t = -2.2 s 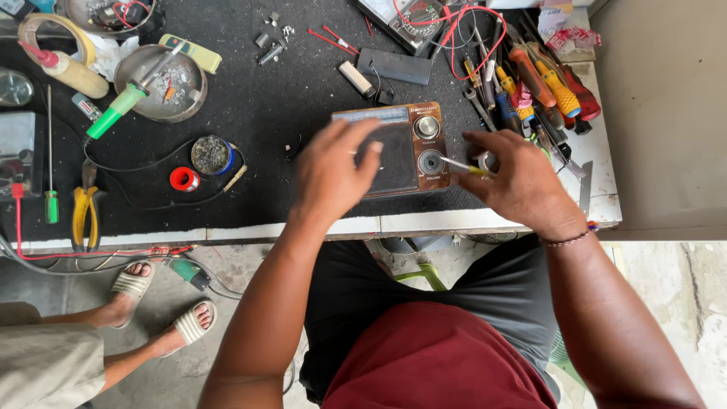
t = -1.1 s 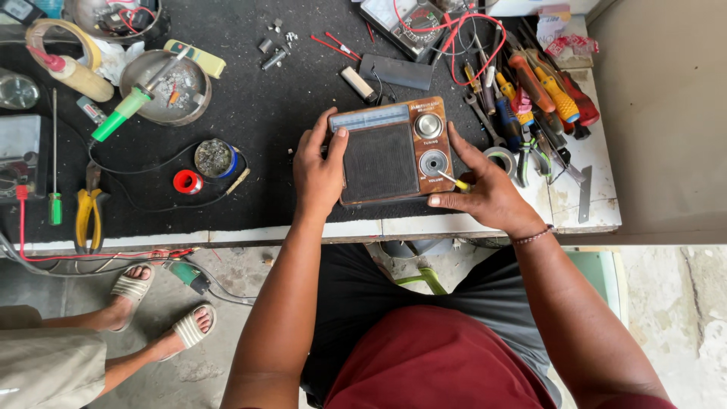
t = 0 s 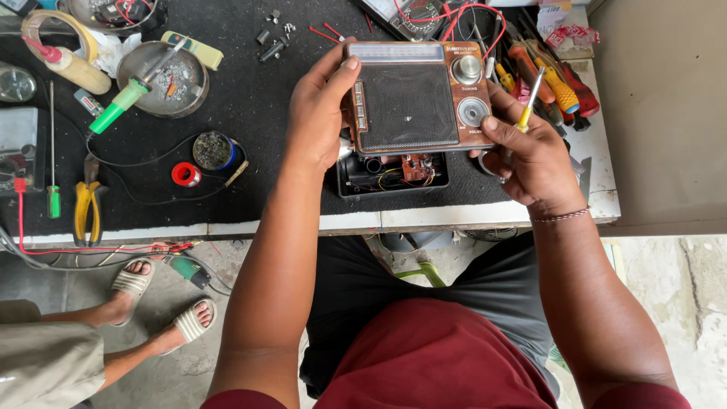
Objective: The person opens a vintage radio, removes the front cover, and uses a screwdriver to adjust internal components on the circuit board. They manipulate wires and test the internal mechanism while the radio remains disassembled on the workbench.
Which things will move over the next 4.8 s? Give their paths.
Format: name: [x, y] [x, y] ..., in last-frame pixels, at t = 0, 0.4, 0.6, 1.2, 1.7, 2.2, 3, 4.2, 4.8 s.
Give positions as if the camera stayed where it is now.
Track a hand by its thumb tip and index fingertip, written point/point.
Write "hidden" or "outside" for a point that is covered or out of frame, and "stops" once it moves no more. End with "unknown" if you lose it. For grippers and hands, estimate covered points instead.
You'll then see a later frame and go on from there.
brown radio front cover with speaker: [418, 97] [415, 90] [421, 73] [447, 82] [459, 71] [457, 72] [417, 82] [326, 81] [324, 88]
small thin yellow screwdriver: [526, 114] [521, 96] [533, 83] [556, 97] [571, 89] [569, 85] [522, 51] [457, 118] [444, 122]
small silver radio knob: hidden hidden [303, 110] [328, 143] hidden hidden [465, 160] stops
left hand: [355, 63]/[354, 40] [343, 90]/[322, 57] [309, 122]/[309, 84] [328, 151]/[322, 133] [488, 165]/[485, 160] [482, 188]/[491, 184] [391, 163]/[377, 56] [341, 145]/[311, 82] [343, 153]/[307, 88]
right hand: [487, 122]/[476, 83] [485, 103]/[474, 72] [492, 90]/[480, 61] [517, 102]/[501, 69] [532, 91]/[518, 56] [528, 89]/[515, 58] [476, 72]/[457, 43] [455, 126]/[456, 108] [404, 164]/[409, 156]

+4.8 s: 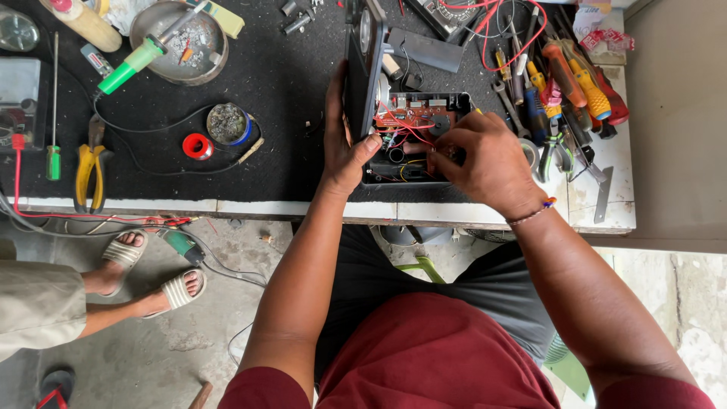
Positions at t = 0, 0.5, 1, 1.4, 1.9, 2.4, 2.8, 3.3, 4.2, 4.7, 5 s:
brown radio front cover with speaker: [363, 66] [380, 65] [386, 68] [391, 68] [392, 66] [386, 64] [377, 58] [360, 58] [361, 40] [349, 34] [354, 36]
left hand: [375, 137]/[342, 65] [388, 144]/[348, 64] [390, 146]/[351, 67] [391, 146]/[353, 66] [391, 147]/[353, 64] [389, 136]/[352, 57] [380, 114]/[351, 45] [364, 113]/[345, 51] [370, 86]/[345, 23] [356, 69]/[338, 17] [359, 70]/[341, 20]
right hand: [431, 155]/[436, 147] [433, 152]/[439, 153] [437, 152]/[434, 144] [427, 161]/[429, 153] [438, 150]/[435, 142] [449, 134]/[446, 126] [465, 128]/[457, 117] [476, 135]/[467, 131] [447, 113]/[449, 103] [415, 115]/[412, 98] [416, 109]/[416, 108]

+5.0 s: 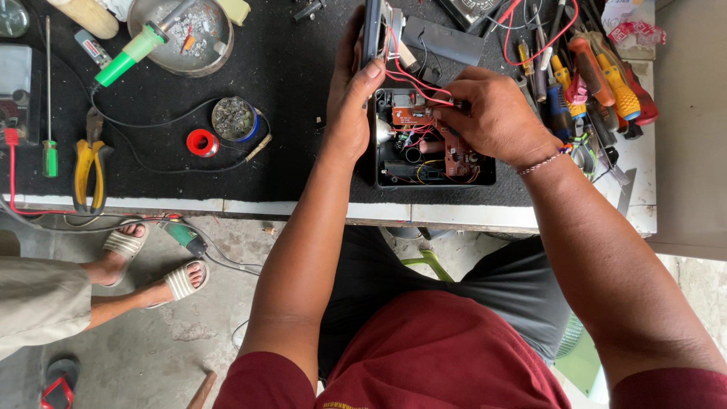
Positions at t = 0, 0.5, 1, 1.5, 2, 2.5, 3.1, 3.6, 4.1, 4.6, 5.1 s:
brown radio front cover with speaker: [375, 30] [383, 30] [390, 35] [391, 35] [378, 12] [427, 19] [375, 13] [372, 28] [376, 74] [383, 90] [388, 93]
black radio case with circuit board: [434, 141] [434, 141] [434, 141] [434, 141] [434, 141] [434, 141] [436, 139] [457, 165] [462, 170] [460, 175] [461, 178]
left hand: [380, 68]/[361, 11] [394, 75]/[369, 17] [401, 82]/[372, 21] [403, 84]/[372, 24] [375, 18]/outside [393, 7]/outside [325, 8]/[352, 7] [325, 36]/[350, 44] [331, 65]/[337, 66] [342, 99]/[337, 101] [399, 165]/[390, 145]
right hand: [438, 109]/[437, 108] [435, 115]/[431, 108] [428, 114]/[430, 106] [454, 119]/[434, 97] [474, 76]/[476, 47] [498, 77]/[484, 38] [486, 160]/[506, 129] [521, 183]/[517, 158] [528, 177]/[521, 155] [524, 172]/[516, 154] [532, 181]/[525, 166]

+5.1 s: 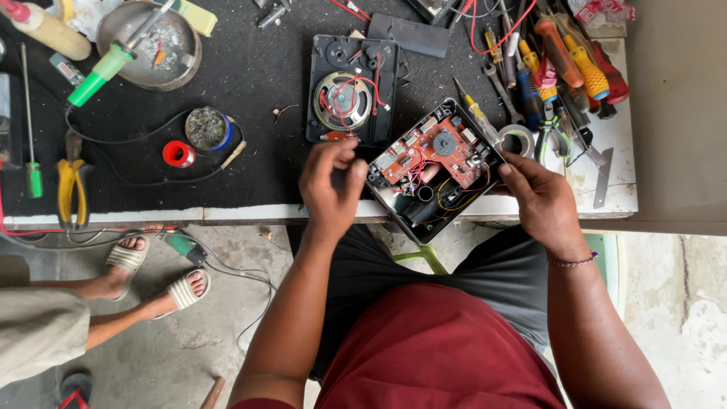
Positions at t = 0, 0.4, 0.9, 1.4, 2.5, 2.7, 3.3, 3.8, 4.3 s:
orange-yellow screwdriver with blue end: [537, 72] [537, 72] [537, 72] hidden [538, 62] [531, 51] [562, 59] [635, 96] [663, 174]
left hand: [363, 161]/[354, 142] [381, 179]/[378, 150] [375, 176]/[378, 150] stops
right hand: [503, 168]/[496, 153] [538, 141]/[537, 129] [545, 66]/[542, 54] [545, 54]/[544, 63] [535, 48]/[529, 40] [534, 39]/[546, 35] [544, 70]/[559, 43] [619, 109]/[651, 66] [697, 133]/[681, 117]

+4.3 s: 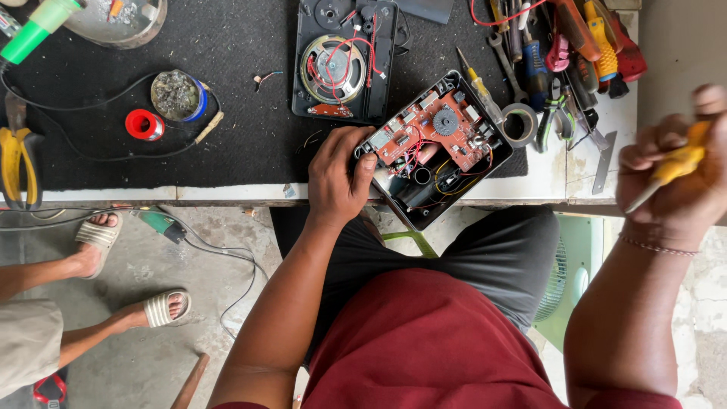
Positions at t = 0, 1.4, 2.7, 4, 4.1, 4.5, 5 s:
black radio case with circuit board: [434, 149] [418, 137] [418, 135] [418, 133] [417, 133] [420, 143] [419, 145]
orange-yellow screwdriver with blue end: [677, 164] [518, 200] stops
left hand: [368, 155]/[372, 131] [471, 172]/[465, 171] [473, 164]/[491, 157] [485, 157]/[493, 158] [480, 157]/[489, 154] [404, 183]/[412, 151] [380, 198]/[394, 184]
right hand: [720, 120]/[703, 101] [490, 176]/[492, 160] stops

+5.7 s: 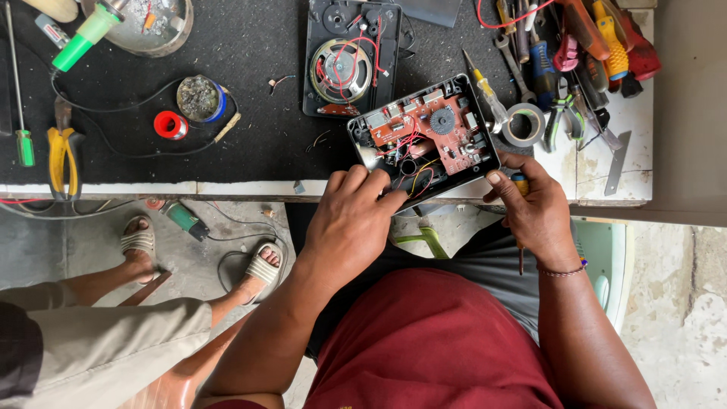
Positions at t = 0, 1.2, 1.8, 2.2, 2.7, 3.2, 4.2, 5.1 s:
left hand: [386, 209]/[399, 203] [386, 213]/[393, 194] [397, 162]/[400, 133] [386, 150]/[379, 146] [383, 187]/[341, 125] [388, 198]/[356, 157] [386, 176]/[360, 136] [396, 119]/[398, 107]

